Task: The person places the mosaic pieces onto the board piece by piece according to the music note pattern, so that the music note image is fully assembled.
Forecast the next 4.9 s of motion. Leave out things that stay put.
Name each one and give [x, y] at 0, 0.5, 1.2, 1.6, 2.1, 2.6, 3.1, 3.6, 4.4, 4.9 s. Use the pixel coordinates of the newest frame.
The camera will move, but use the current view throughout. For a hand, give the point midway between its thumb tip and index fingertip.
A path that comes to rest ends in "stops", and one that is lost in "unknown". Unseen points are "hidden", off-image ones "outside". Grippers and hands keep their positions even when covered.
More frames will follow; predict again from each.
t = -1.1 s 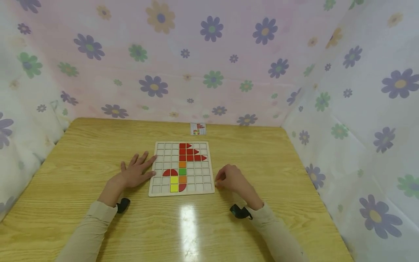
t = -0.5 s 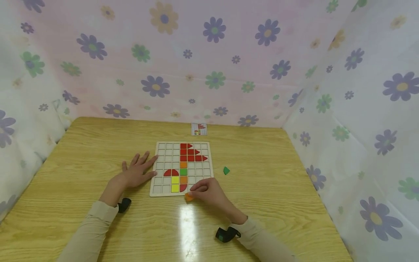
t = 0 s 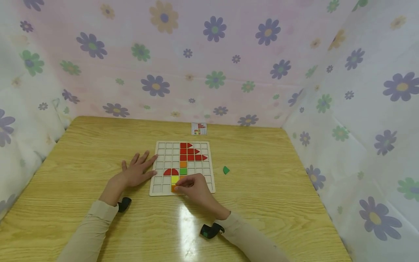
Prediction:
orange square mosaic piece: [175, 188] [168, 179] stops
right hand: [178, 188] [171, 179] [170, 178] [170, 178] [171, 179] [171, 178] [196, 162] [226, 167] [228, 172] [222, 173]

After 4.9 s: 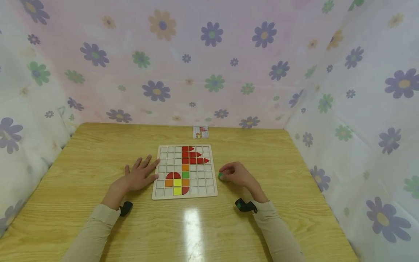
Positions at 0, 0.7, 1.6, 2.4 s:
green quarter-circle mosaic piece: [221, 176] [185, 187] [168, 191] [167, 190]
right hand: [224, 176] [189, 188] [172, 191] [171, 193]

